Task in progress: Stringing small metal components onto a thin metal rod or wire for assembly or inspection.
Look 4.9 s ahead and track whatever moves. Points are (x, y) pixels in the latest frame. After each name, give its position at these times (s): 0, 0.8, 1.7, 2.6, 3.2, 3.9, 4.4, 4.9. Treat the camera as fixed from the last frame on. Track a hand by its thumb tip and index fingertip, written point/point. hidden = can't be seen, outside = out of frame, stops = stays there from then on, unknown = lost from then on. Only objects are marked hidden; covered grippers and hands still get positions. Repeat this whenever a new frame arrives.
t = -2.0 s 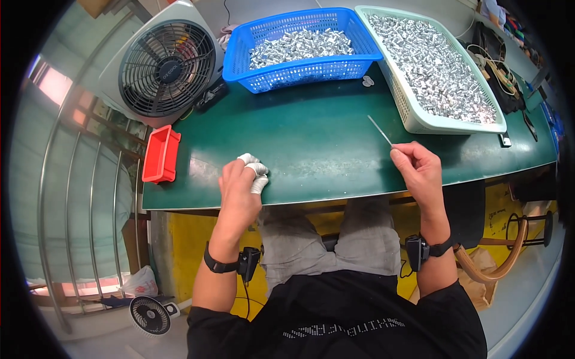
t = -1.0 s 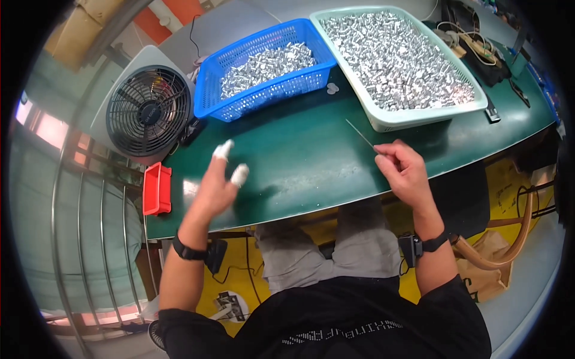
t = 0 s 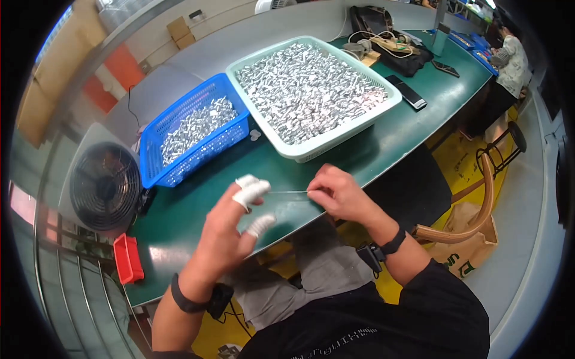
thin metal needle file: (289, 192) (303, 190) (246, 238) (251, 241) stops
small silver metal part: hidden (280, 134) (220, 231) (228, 232) (229, 235) (239, 242) (235, 236) (232, 231)
left hand: (274, 220)/(269, 188) (284, 144)/(288, 134) (217, 240)/(218, 231) (227, 241)/(222, 231) (229, 245)/(224, 232) (232, 242)/(237, 237) (238, 235)/(240, 234) (227, 234)/(228, 227)
right hand: (313, 194)/(312, 190) (313, 198)/(313, 192) (272, 251)/(271, 249) (274, 250)/(275, 249) (275, 252)/(276, 251) (268, 250)/(268, 249) (268, 247)/(266, 243) (280, 254)/(277, 255)

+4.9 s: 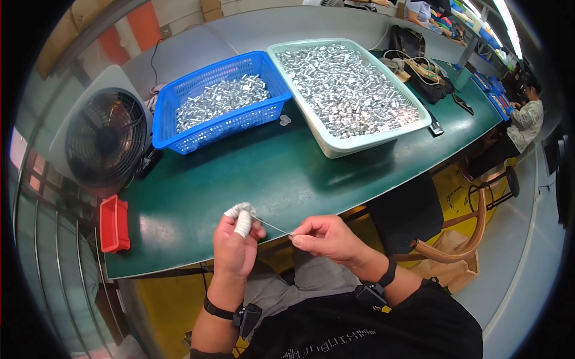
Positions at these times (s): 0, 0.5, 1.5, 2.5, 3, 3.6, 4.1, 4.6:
thin metal needle file: (272, 226) (269, 228) (277, 219) (273, 227) (279, 231) (276, 238) (276, 227) (256, 232)
small silver metal part: (251, 213) (237, 212) (266, 213) (268, 221) (268, 226) (265, 233) (233, 218) (218, 217)
left hand: (245, 215)/(247, 208) (224, 209)/(244, 209) (257, 212)/(263, 214) (256, 214)/(257, 218) (262, 223)/(267, 218) (261, 234)/(265, 229) (226, 221)/(232, 213) (209, 220)/(221, 210)
right hand: (299, 245)/(296, 245) (293, 243)/(291, 242) (294, 230)/(293, 227) (286, 240)/(286, 239) (296, 239)/(291, 240) (290, 249)/(287, 245) (298, 243)/(293, 238) (284, 247)/(280, 242)

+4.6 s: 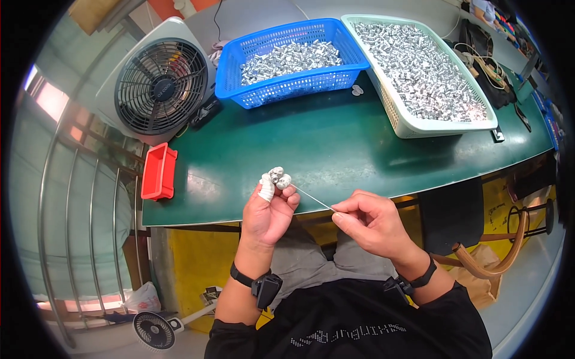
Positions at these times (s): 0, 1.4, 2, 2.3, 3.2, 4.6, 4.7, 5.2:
thin metal needle file: (314, 198) (319, 199) (348, 153) (348, 153) (350, 151) (339, 165) (342, 171) (341, 170)
small silver metal part: (275, 177) (298, 187) (276, 180) hidden hidden hidden hidden hidden
left hand: (264, 179)/(279, 171) (291, 188)/(298, 180) (268, 179)/(271, 172) (256, 178)/(260, 168) (253, 66)/(245, 56) (405, 77)/(407, 64) (400, 77)/(402, 66) (412, 77)/(412, 69)
right hand: (339, 219)/(336, 213) (342, 212)/(337, 212) (367, 171)/(367, 169) (366, 174)/(366, 171) (369, 173)/(368, 168) (361, 178)/(361, 173) (361, 181)/(361, 177) (364, 179)/(365, 177)

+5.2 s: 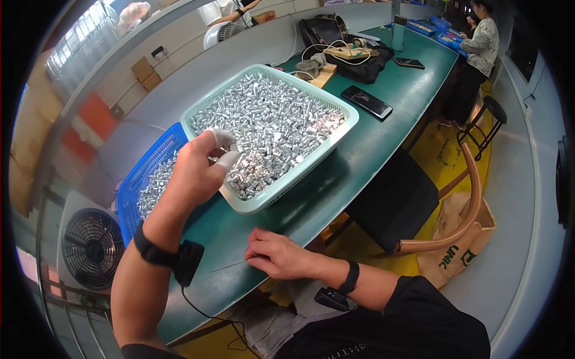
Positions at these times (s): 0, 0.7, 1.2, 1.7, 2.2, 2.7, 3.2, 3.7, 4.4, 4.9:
thin metal needle file: (228, 267) (229, 283) (217, 291) (224, 296) (223, 290) (222, 287) (222, 287) (221, 287) (218, 287) (225, 286)
small silver metal part: (231, 148) (191, 287) (196, 287) (210, 297) (208, 290) (208, 284) (198, 285) (190, 285) (197, 285) (216, 283)
left hand: (233, 157)/(232, 146) (188, 293)/(189, 284) (192, 294)/(193, 283) (202, 299)/(204, 289) (204, 289)/(206, 292) (212, 288)/(213, 285) (202, 287)/(202, 283) (184, 287)/(190, 280) (191, 286)/(200, 284) (209, 285)/(212, 284)
right hand: (252, 262)/(252, 259) (249, 288)/(244, 285) (241, 297)/(234, 293) (243, 299)/(237, 297) (244, 297)/(240, 292) (242, 289)/(238, 286) (246, 288)/(241, 289) (243, 293)/(239, 290) (238, 293)/(235, 290) (239, 290)/(236, 286)

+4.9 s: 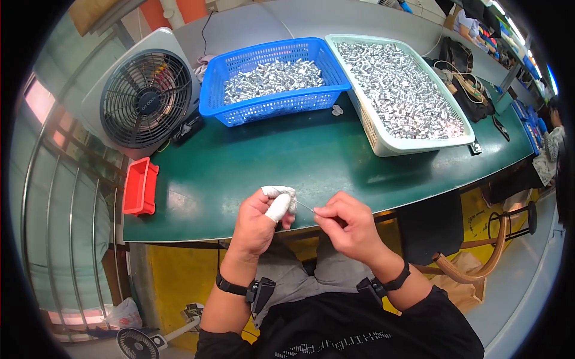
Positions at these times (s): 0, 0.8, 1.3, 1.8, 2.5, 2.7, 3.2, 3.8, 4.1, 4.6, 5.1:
thin metal needle file: (305, 206) (307, 206) (306, 222) (307, 210) (308, 220) (321, 214) (298, 210) (304, 210) (307, 211) (306, 208) (319, 179)
small silver metal part: (294, 199) (294, 208) (295, 215) (291, 211) (286, 207) (263, 191) (264, 196) (279, 200) (285, 206) (283, 201) (241, 182)
left hand: (283, 198)/(288, 198) (292, 197)/(291, 199) (293, 215)/(293, 213) (292, 199)/(291, 211) (287, 216)/(292, 207) (258, 198)/(264, 185) (257, 201)/(267, 187) (271, 205)/(279, 193) (278, 208)/(284, 198) (278, 207)/(281, 197) (239, 189)/(239, 179)
right hand: (321, 217)/(319, 212) (321, 218)/(322, 217) (318, 229)/(318, 232) (331, 216)/(327, 215) (340, 235)/(332, 236) (333, 231)/(328, 226) (322, 225)/(320, 220) (327, 221)/(326, 218) (330, 220)/(327, 220) (328, 217)/(326, 217) (340, 196)/(341, 196)

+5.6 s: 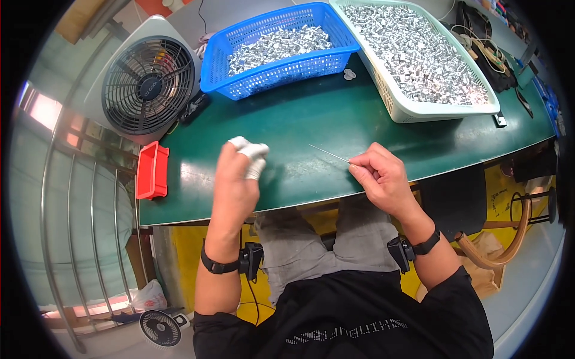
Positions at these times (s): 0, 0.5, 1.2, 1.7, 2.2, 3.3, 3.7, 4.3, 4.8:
thin metal needle file: (331, 153) (331, 151) (330, 152) (321, 176) (320, 168) (320, 167) (313, 169) (312, 182) (317, 186)
small silver metal part: hidden hidden hidden hidden hidden (276, 160) (280, 159) (297, 178) (302, 182)
left hand: (264, 166)/(267, 155) (248, 161)/(254, 152) (252, 53)/(246, 49) (386, 61)/(390, 46) (398, 74)/(405, 70) (269, 164)/(275, 153) (275, 167)/(277, 153) (287, 182)/(292, 169) (297, 180)/(296, 179)
right hand: (356, 169)/(356, 166) (356, 168)/(355, 165) (354, 167)/(352, 162) (346, 174)/(347, 169) (342, 178)/(343, 173) (349, 181)/(346, 175) (340, 182)/(337, 177) (332, 196)/(329, 190) (336, 200)/(334, 197)

